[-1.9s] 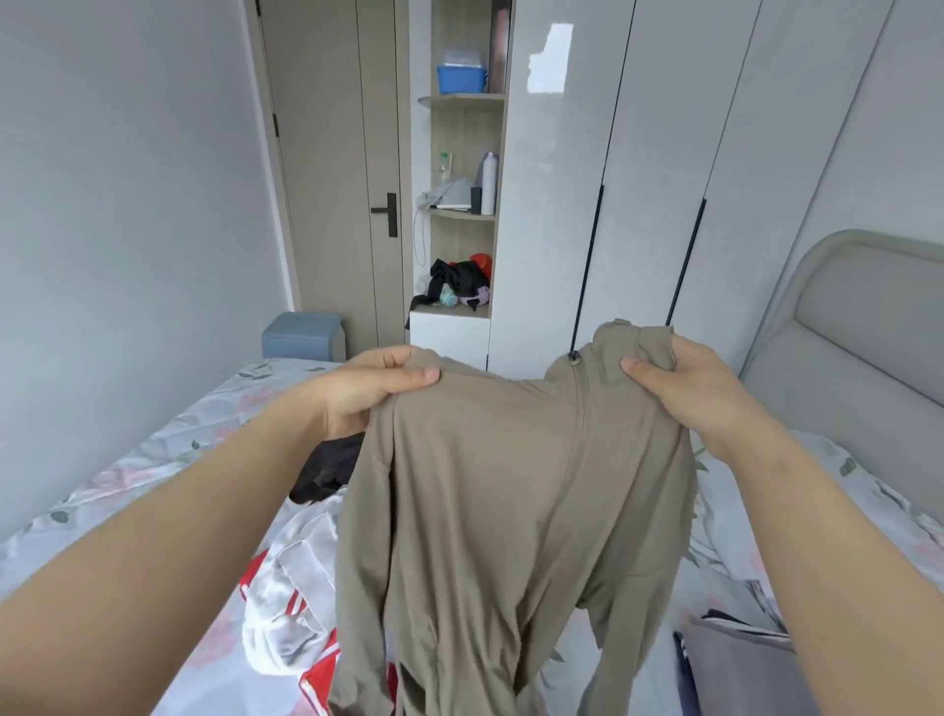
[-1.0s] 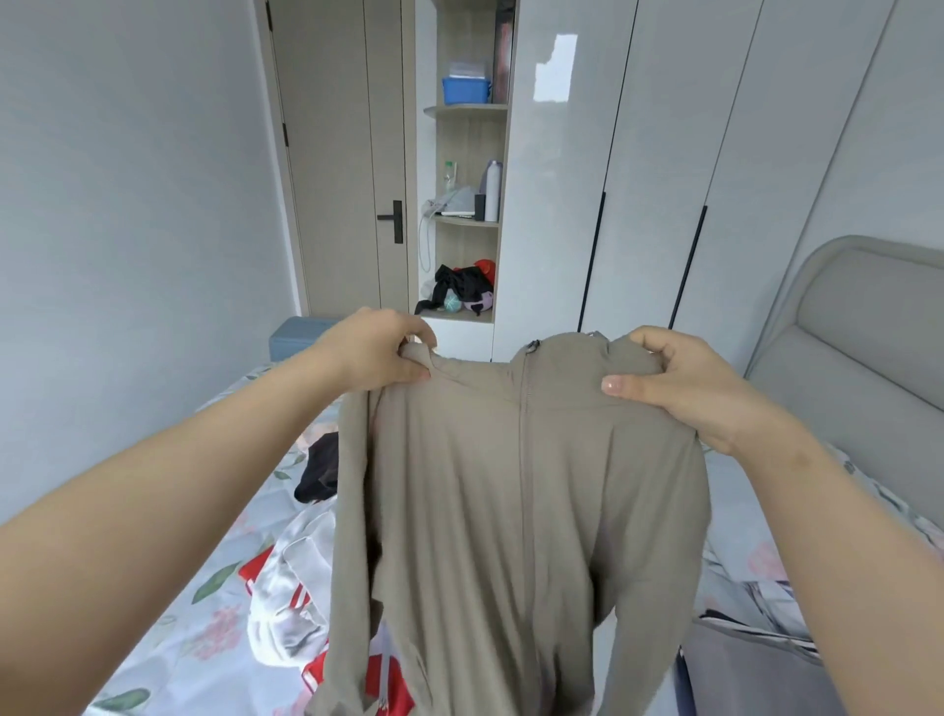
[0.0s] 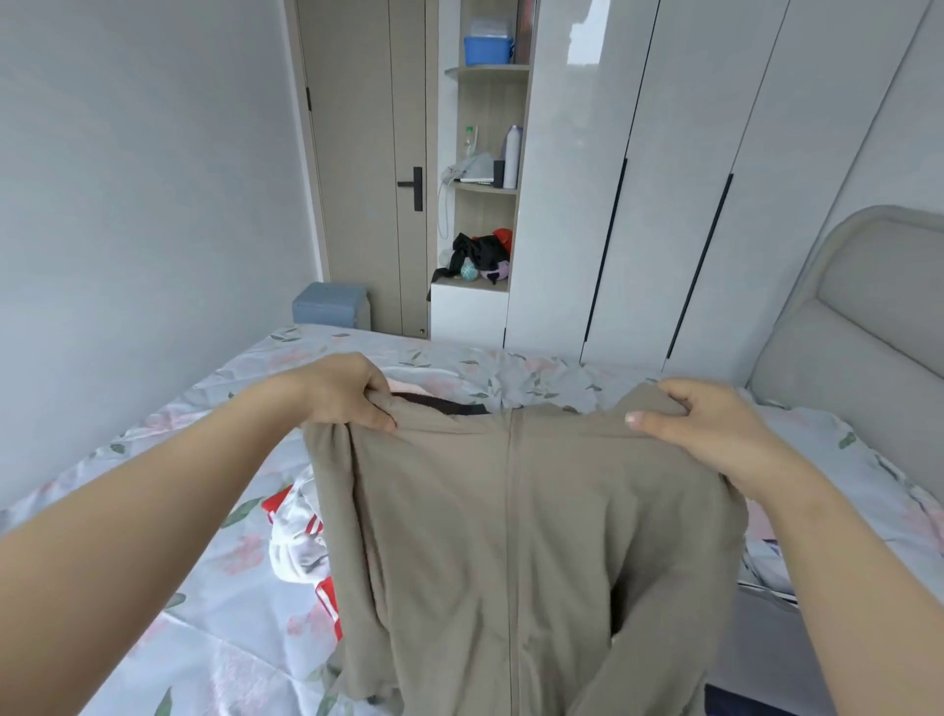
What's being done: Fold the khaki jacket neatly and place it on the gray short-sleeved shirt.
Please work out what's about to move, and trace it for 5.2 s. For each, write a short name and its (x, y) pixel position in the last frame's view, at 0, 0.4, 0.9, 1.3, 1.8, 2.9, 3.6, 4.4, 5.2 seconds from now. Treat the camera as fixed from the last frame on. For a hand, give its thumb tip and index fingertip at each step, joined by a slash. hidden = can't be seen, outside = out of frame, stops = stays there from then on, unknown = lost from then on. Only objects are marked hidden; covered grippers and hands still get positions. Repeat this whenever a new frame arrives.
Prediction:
khaki hooded zip jacket: (516, 561) (449, 586) (389, 580) (474, 598) (516, 668) (513, 648) (524, 596) (506, 597) (492, 587)
left hand: (389, 425)/(373, 418) (299, 393)/(309, 406) (216, 307)/(211, 304) (377, 379)/(385, 380) (439, 564)/(444, 560) (493, 507)/(504, 508) (475, 540)/(470, 537) (421, 527)/(424, 535) (372, 507)/(361, 495)
right hand: (621, 420)/(622, 414) (651, 463)/(665, 504) (817, 426)/(790, 401) (694, 435)/(672, 424) (608, 615)/(604, 621) (585, 550)/(581, 546) (513, 586)/(513, 566) (495, 614)/(501, 590) (491, 626)/(502, 592)

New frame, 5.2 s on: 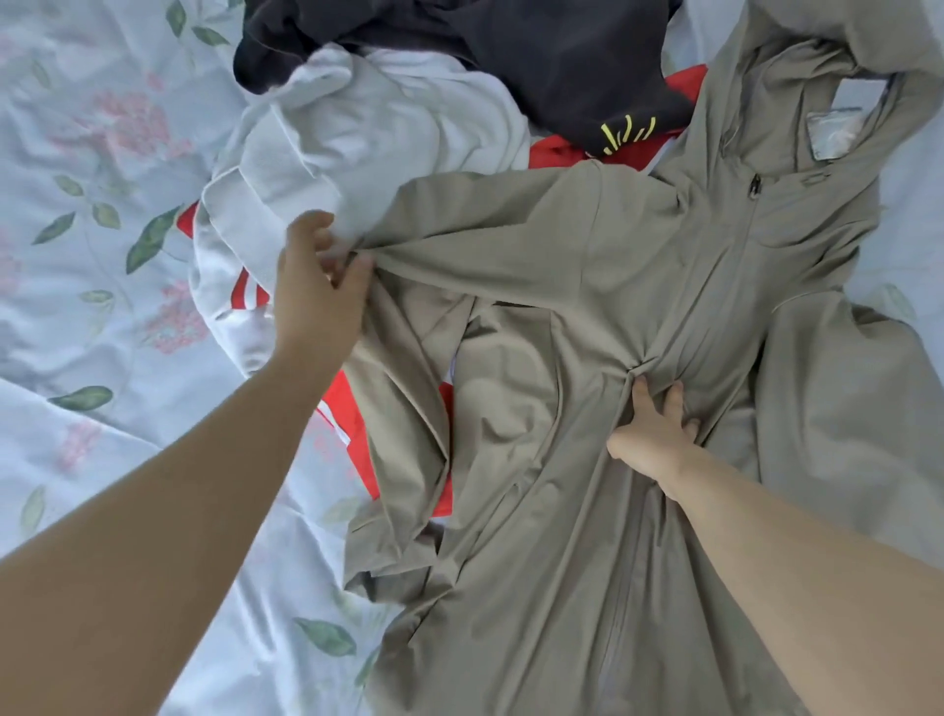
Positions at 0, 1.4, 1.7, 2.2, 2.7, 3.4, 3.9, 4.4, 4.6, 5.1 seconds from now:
khaki hooded zip jacket: (642, 406) (565, 430) (559, 423) (589, 330) (614, 329) (534, 325) (572, 325) (636, 397) (647, 406) (657, 406)
left hand: (360, 251)/(330, 220) (266, 392)/(273, 406) (263, 399)/(201, 350) (176, 256)/(203, 264) (231, 329)/(165, 273) outside/(9, 241) (119, 274)/(108, 271) (367, 326)/(428, 274) (380, 332)/(397, 308) (372, 272)/(366, 298)
right hand: (621, 440)/(638, 374) (414, 343)/(422, 345) (415, 320)/(412, 327) (414, 273)/(400, 270) (418, 286)/(418, 269) (353, 282)/(368, 287) (367, 291)/(384, 282) (527, 302)/(530, 300) (579, 378)/(574, 377) (600, 275)/(592, 293)

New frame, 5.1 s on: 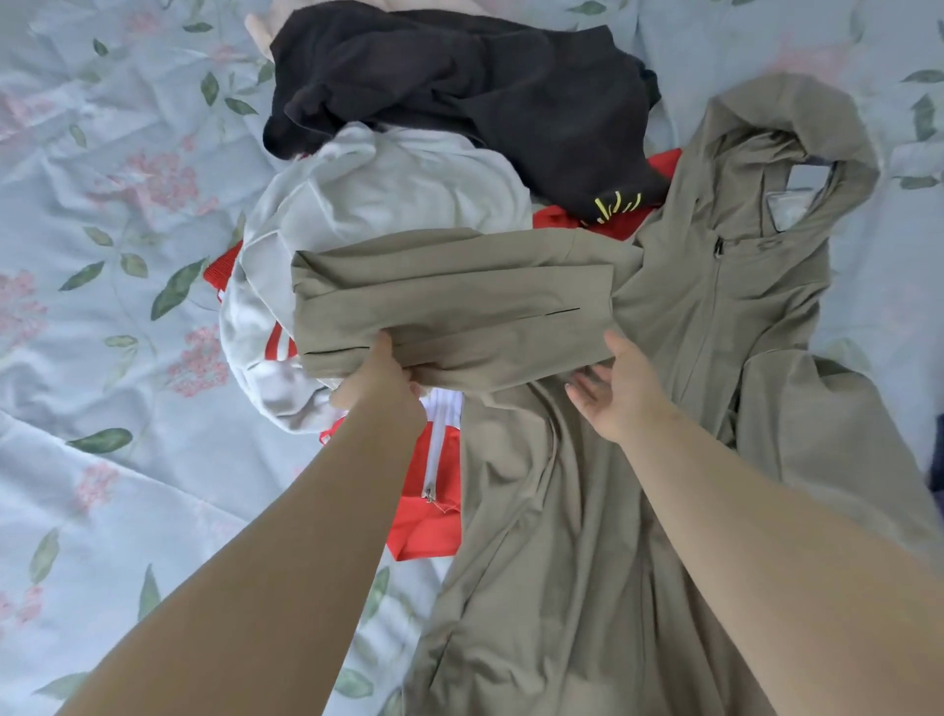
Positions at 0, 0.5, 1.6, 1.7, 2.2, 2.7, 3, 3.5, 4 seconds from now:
khaki hooded zip jacket: (649, 450) (707, 438) (674, 489) (666, 493) (651, 526) (637, 563) (635, 576) (628, 578) (610, 603)
left hand: (391, 326)/(383, 349) (634, 336)/(626, 335) (493, 561)/(491, 534) (482, 592)/(478, 557) (441, 689)/(436, 643) outside/(381, 685) outside outside outside
right hand: (595, 331)/(587, 345) (819, 360)/(837, 353) (611, 564)/(625, 527) (596, 592)/(610, 553) outside/(524, 713) outside outside outside outside

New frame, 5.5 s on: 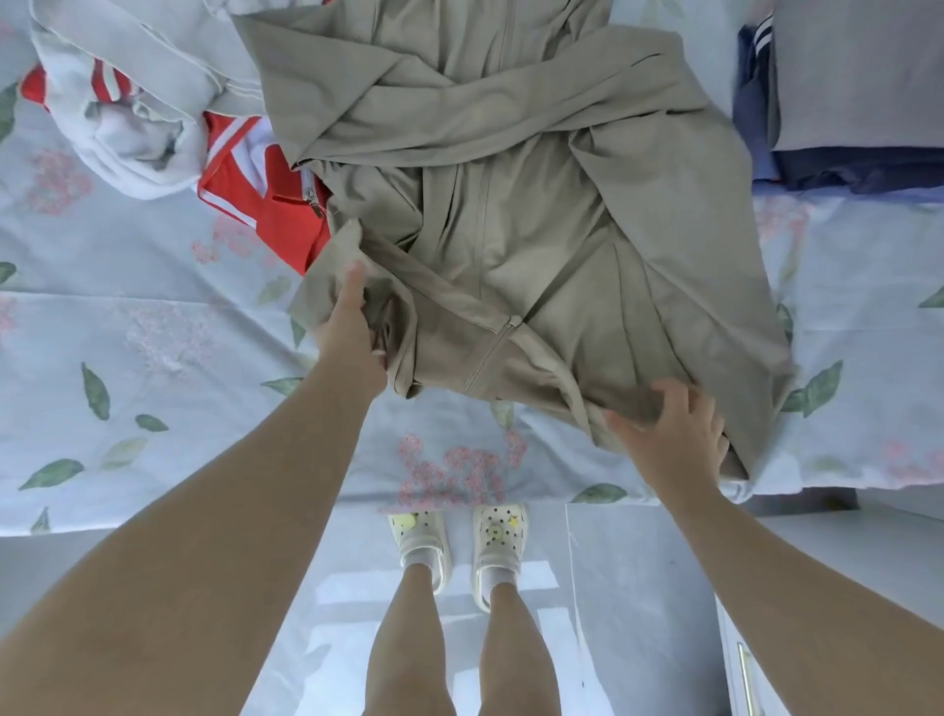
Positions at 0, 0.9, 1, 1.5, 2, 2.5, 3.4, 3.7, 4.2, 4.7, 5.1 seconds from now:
khaki hooded zip jacket: (509, 192) (518, 189) (527, 182) (528, 230) (524, 232) (514, 232) (487, 202) (484, 192) (489, 181) (501, 204) (501, 182)
left hand: (366, 252)/(370, 292) (311, 301)/(329, 287) (307, 321)/(320, 289) (299, 474)/(310, 458) (330, 474)/(304, 486) (305, 445)/(312, 441) (300, 120)/(279, 122) (301, 97)/(282, 99) (394, 106)/(400, 110) (430, 90)/(436, 93) (408, 55)/(420, 56)
right hand: (605, 416)/(651, 383) (747, 423)/(751, 390) (783, 443)/(787, 398) (746, 500)/(744, 493) (716, 482)/(722, 481) (568, 417)/(580, 404) (485, 231)/(497, 214) (458, 122)/(457, 97) (484, 114)/(487, 116) (645, 66)/(663, 76) (673, 56)/(674, 50)

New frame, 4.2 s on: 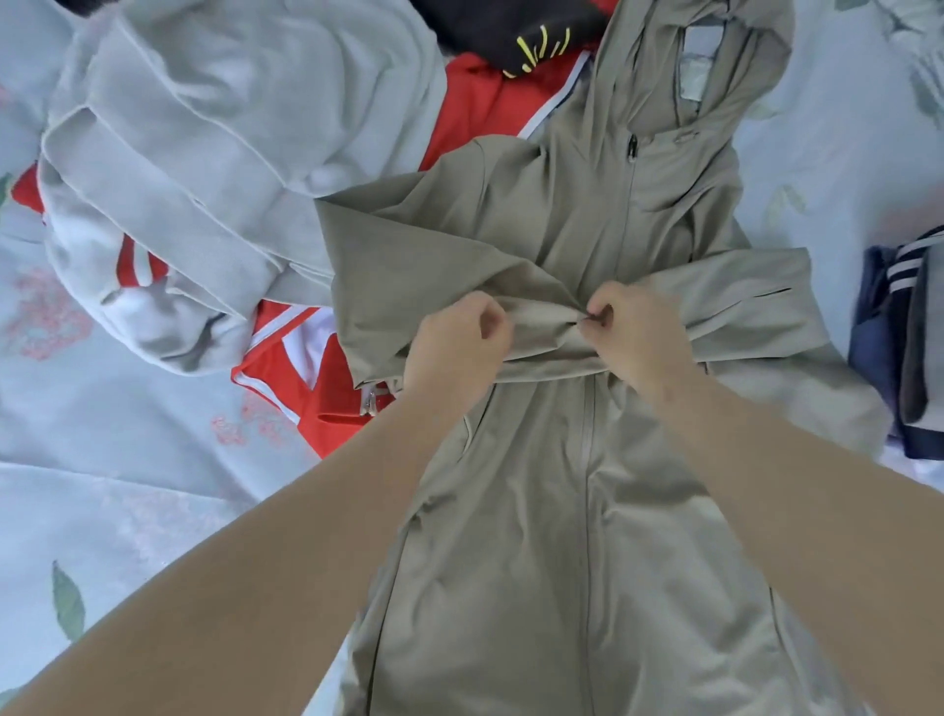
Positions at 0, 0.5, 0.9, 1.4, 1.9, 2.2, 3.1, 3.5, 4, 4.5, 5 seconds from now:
khaki hooded zip jacket: (590, 413) (585, 404) (597, 399) (631, 388) (596, 379) (628, 374) (637, 409) (600, 405) (617, 406) (646, 426) (729, 429)
left hand: (495, 318)/(499, 317) (528, 277)/(532, 274) (517, 251)/(530, 253) (562, 264)/(549, 230) (583, 303)/(576, 299) (603, 281)/(601, 285) (639, 388)/(637, 369) (542, 366)/(530, 347) (597, 380)/(582, 336) (647, 386)/(666, 388) (698, 309)/(693, 309)
right hand: (586, 315)/(588, 313) (770, 281)/(781, 284) (807, 282)/(809, 276) (845, 312)/(837, 308) (773, 276)/(784, 276) (853, 262)/(861, 260) (918, 373)/outside (761, 325)/(752, 325) (872, 385)/(895, 368) outside outside

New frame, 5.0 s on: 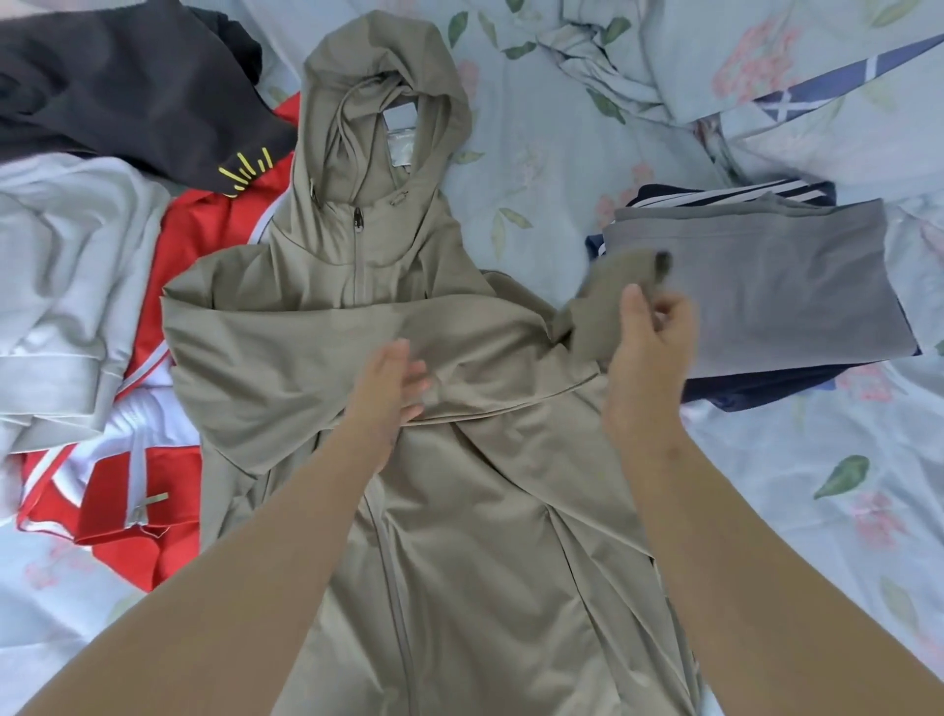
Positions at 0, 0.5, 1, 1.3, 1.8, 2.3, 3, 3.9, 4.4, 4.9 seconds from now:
khaki hooded zip jacket: (398, 450) (389, 453) (398, 438) (433, 433) (431, 433) (445, 423) (464, 428) (430, 447) (415, 478) (412, 462)
left hand: (404, 345)/(414, 343) (352, 376)/(311, 332) (474, 348)/(438, 312) (498, 329)/(465, 290) (500, 344)/(484, 306) (534, 355)/(510, 300) (577, 381)/(568, 355) (483, 444)/(482, 449) (382, 392)/(446, 430) (381, 457)/(391, 441)
right hand: (627, 284)/(633, 301) (574, 398)/(588, 364) (608, 322)/(604, 330) (739, 300)/(745, 280) (629, 333)/(621, 328) (684, 316)/(695, 329) (737, 319)/(751, 335) (582, 514)/(583, 510) (481, 435)/(477, 441) (522, 465)/(517, 447)

